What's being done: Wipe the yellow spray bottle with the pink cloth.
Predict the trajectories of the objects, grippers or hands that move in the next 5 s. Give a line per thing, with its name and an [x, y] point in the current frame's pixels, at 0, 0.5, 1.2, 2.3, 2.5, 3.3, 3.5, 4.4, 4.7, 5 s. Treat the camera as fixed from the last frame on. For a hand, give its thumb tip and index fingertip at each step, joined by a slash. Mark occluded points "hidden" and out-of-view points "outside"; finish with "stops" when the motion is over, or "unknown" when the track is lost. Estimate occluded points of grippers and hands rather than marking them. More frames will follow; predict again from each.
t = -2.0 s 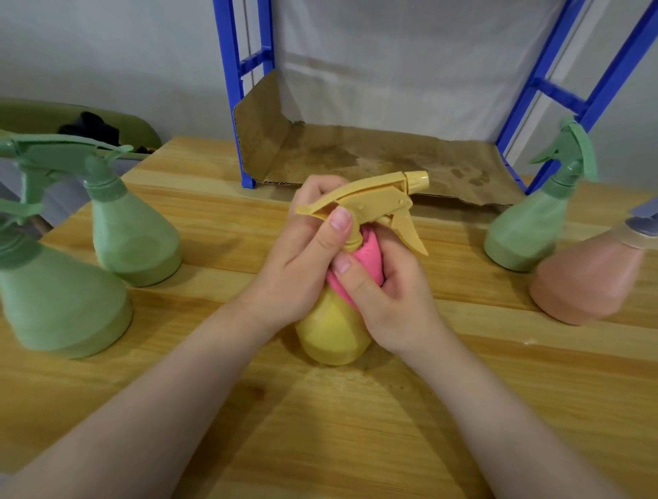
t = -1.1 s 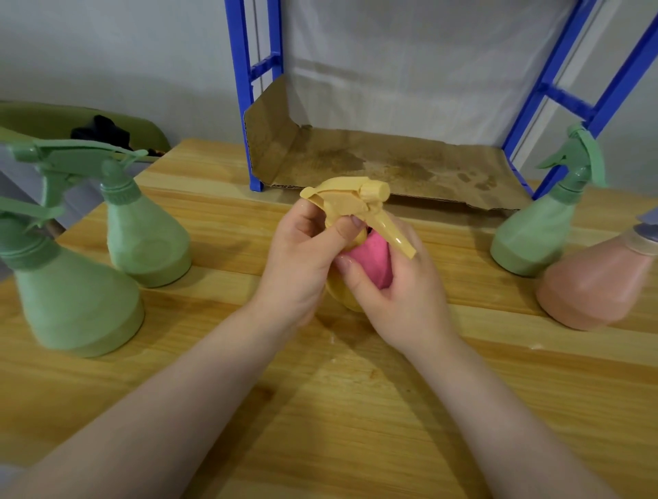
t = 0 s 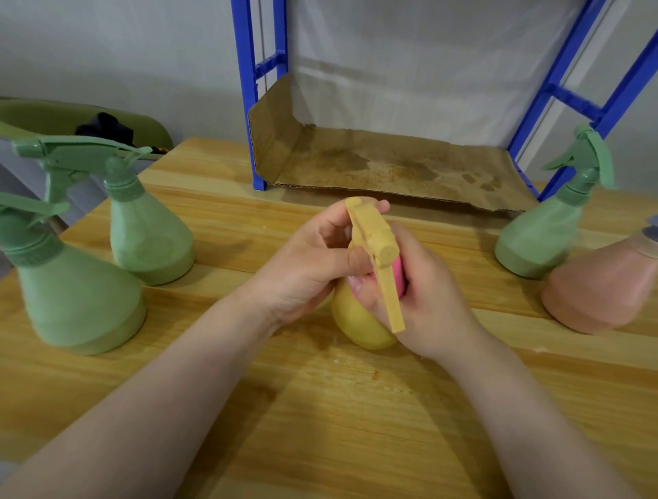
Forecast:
yellow spray bottle: [367, 288] [362, 265] [324, 224] [369, 264] [358, 244] [353, 263] [363, 280] [343, 227] [320, 205] [341, 230]
pink cloth with black trim: [394, 276] [390, 256] [385, 282] [396, 259] [385, 257] [383, 270] [386, 280] [385, 258] [381, 283] [392, 279]
left hand: [379, 264]/[388, 221] [386, 233]/[388, 213] [295, 166]/[313, 153] [379, 217]/[404, 227] [345, 193]/[376, 204] [346, 184]/[389, 204] [367, 205]/[410, 223] [327, 183]/[339, 164] [261, 154]/[294, 140] [316, 168]/[351, 159]
right hand: [347, 269]/[352, 237] [357, 249]/[377, 221] [371, 250]/[361, 222] [366, 242]/[383, 229] [351, 254]/[377, 215] [352, 261]/[360, 219] [353, 261]/[360, 215] [359, 251]/[382, 196] [373, 243]/[378, 211] [379, 239]/[365, 214]

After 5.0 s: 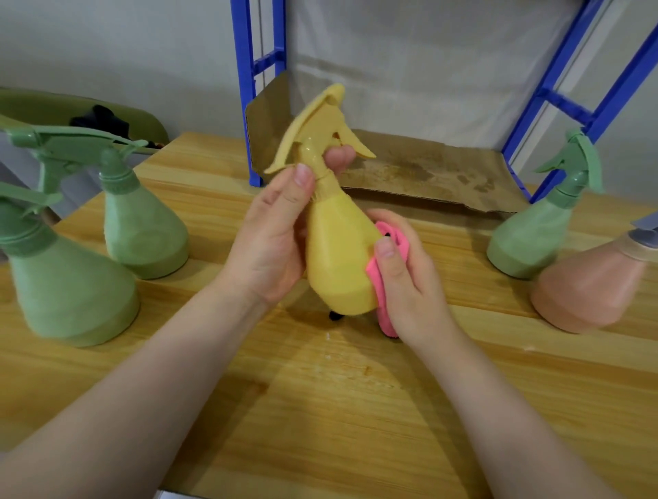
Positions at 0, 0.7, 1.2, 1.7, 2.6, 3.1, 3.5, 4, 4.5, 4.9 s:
yellow spray bottle: [335, 226] [350, 273] [346, 261] [349, 253] [340, 237] [343, 245] [341, 238] [351, 277] [354, 285] [358, 303]
pink cloth with black trim: [385, 276] [372, 271] [383, 273] [383, 339] [383, 298] [390, 334] [406, 286] [451, 217] [440, 214] [440, 217]
left hand: [312, 165]/[346, 157] [359, 203]/[383, 219] [331, 189]/[358, 192] [336, 180]/[373, 175] [322, 180]/[347, 178] [331, 186]/[353, 187] [316, 175]/[352, 170] [356, 212]/[386, 224] [364, 222]/[389, 248] [382, 237]/[402, 272]
right hand: [372, 235]/[359, 211] [372, 225]/[359, 213] [369, 223]/[336, 239] [356, 244]/[338, 281] [369, 248]/[349, 250] [367, 249]/[350, 274] [402, 230]/[378, 253] [489, 190]/[450, 177] [488, 179]/[421, 170] [425, 204]/[443, 185]

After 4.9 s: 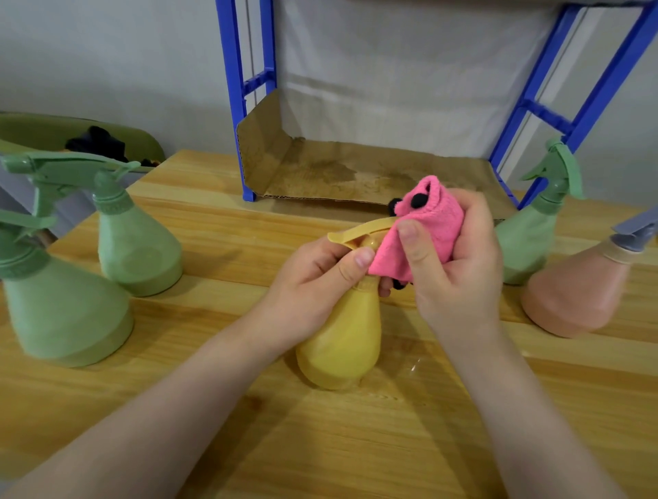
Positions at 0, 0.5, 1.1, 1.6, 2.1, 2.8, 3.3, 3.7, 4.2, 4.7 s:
yellow spray bottle: [347, 314] [347, 305] [332, 293] [333, 280] [351, 285] [340, 245] [349, 240] [363, 235] [364, 226] [362, 227]
pink cloth with black trim: [422, 228] [414, 249] [410, 276] [413, 260] [424, 265] [437, 235] [416, 223] [401, 240] stops
left hand: [368, 248]/[389, 282] [365, 227]/[385, 263] [332, 214]/[369, 237] [332, 207]/[365, 222] [367, 237]/[387, 226] [355, 229]/[363, 198] [375, 255]/[357, 229] [374, 272]/[366, 247] [350, 267]/[366, 233] [359, 249]/[363, 215]
right hand: [406, 216]/[423, 197] [456, 196]/[385, 243] [407, 194]/[358, 254] [406, 205]/[382, 228] [407, 212]/[387, 219] [475, 181]/[435, 191] [434, 202]/[422, 187] [374, 225]/[394, 234] [367, 229]/[392, 223] [367, 232]/[393, 223]

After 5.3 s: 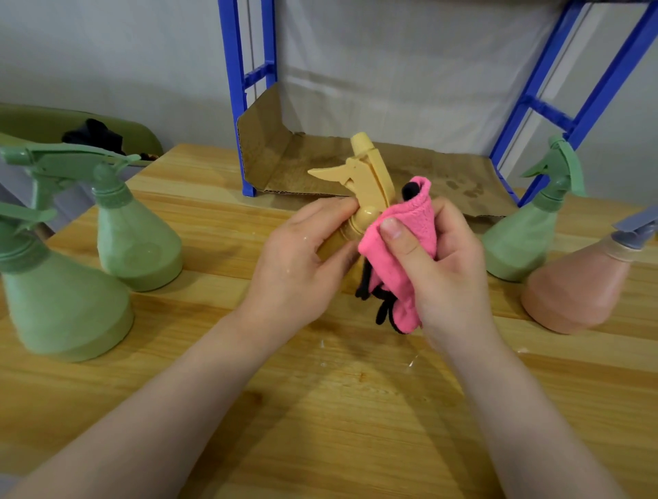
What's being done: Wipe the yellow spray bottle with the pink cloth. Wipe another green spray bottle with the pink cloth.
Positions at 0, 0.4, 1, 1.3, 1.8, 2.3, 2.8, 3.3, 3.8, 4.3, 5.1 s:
yellow spray bottle: [352, 226] [347, 224] [323, 223] [300, 205] [362, 221] [431, 258] [515, 262] [505, 258] [501, 254] [508, 259] [508, 259]
pink cloth with black trim: [399, 252] [406, 262] [395, 241] [383, 266] [416, 302] [548, 320] [617, 336] [614, 334] [602, 340] [398, 310] [193, 319]
left hand: [356, 234]/[357, 197] [358, 229]/[352, 194] [335, 203]/[333, 185] [287, 173]/[287, 140] [347, 195]/[337, 150] [448, 240]/[458, 205] [554, 244]/[558, 230] [542, 242]/[549, 213] [531, 264]/[510, 218] [310, 288]/[321, 260] [17, 257]/[7, 234]
right hand: [386, 217]/[392, 219] [395, 211]/[385, 202] [384, 225]/[405, 210] [392, 249]/[386, 228] [404, 242]/[385, 260] [570, 281]/[564, 300] [655, 320]/[635, 309] [655, 322]/[629, 312] [627, 323]/[609, 306] [379, 295]/[392, 275] [180, 298]/[188, 282]

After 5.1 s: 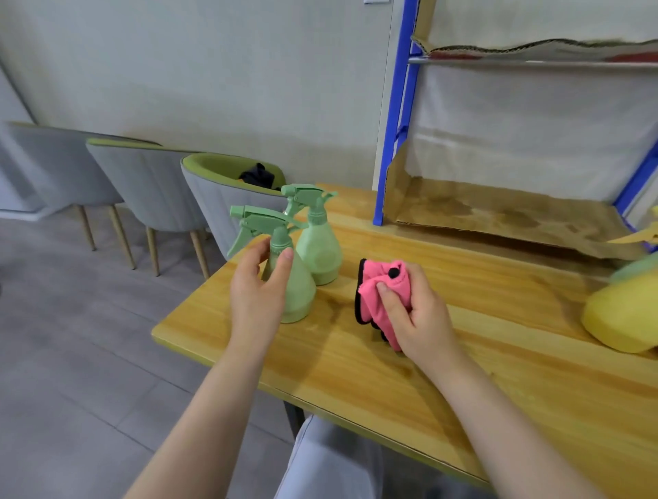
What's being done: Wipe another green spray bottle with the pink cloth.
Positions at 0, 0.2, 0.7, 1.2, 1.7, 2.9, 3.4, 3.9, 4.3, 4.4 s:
pink cloth with black trim: [382, 298] [391, 294] [451, 265] [523, 262] [508, 268] [505, 270] [511, 256] [490, 272] [498, 270] [498, 271]
green spray bottle: [287, 273] [289, 272] [345, 262] [476, 240] [488, 254] [465, 229] [490, 242] [454, 226] [469, 226] [476, 227]
left hand: [288, 247]/[272, 234] [289, 244]/[274, 233] [345, 228]/[350, 223] [489, 207]/[500, 211] [502, 235]/[511, 222] [451, 194]/[467, 190] [509, 235]/[510, 224] [435, 191]/[453, 189] [452, 191]/[464, 188] [464, 195]/[471, 187]
right hand: [378, 283]/[379, 275] [383, 281]/[389, 271] [458, 238]/[444, 251] [536, 236]/[509, 230] [498, 249]/[497, 229] [487, 263]/[506, 226] [491, 250]/[516, 225] [462, 273]/[508, 225] [470, 271]/[520, 226] [468, 272]/[520, 227]

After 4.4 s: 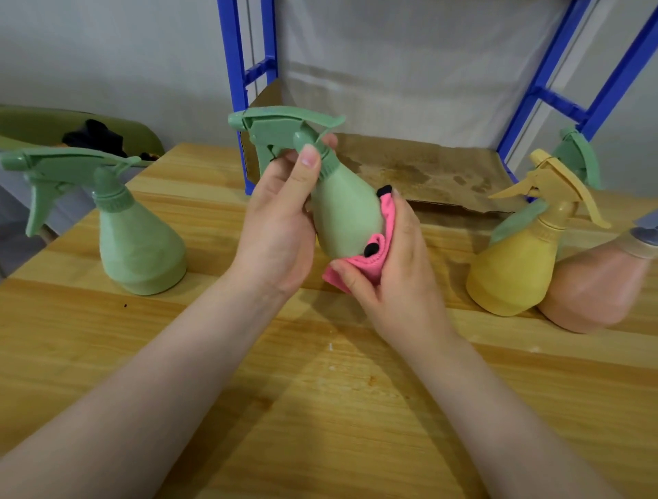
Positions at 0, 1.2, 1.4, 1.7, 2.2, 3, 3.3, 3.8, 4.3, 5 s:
pink cloth with black trim: [370, 252] [420, 265] [403, 294] [399, 305] [387, 309] [359, 298] [353, 302] [360, 273] [346, 275] [350, 260]
green spray bottle: [339, 196] [399, 256] [374, 288] [364, 310] [350, 295] [341, 278] [332, 267] [346, 263] [301, 223] [348, 227]
left hand: [309, 151]/[323, 139] [368, 220]/[381, 186] [351, 215]/[385, 168] [373, 228]/[398, 187] [375, 213]/[374, 199] [378, 206]/[375, 184] [360, 189]/[358, 172] [373, 198]/[366, 178] [274, 149]/[273, 142] [368, 186]/[361, 171]
right hand: [331, 260]/[394, 190] [401, 209]/[399, 204] [366, 244]/[359, 230] [358, 267]/[339, 255] [338, 287]/[328, 259] [322, 269]/[329, 229] [345, 278]/[341, 210] [331, 257]/[342, 221] [315, 283]/[342, 210] [319, 266]/[351, 222]

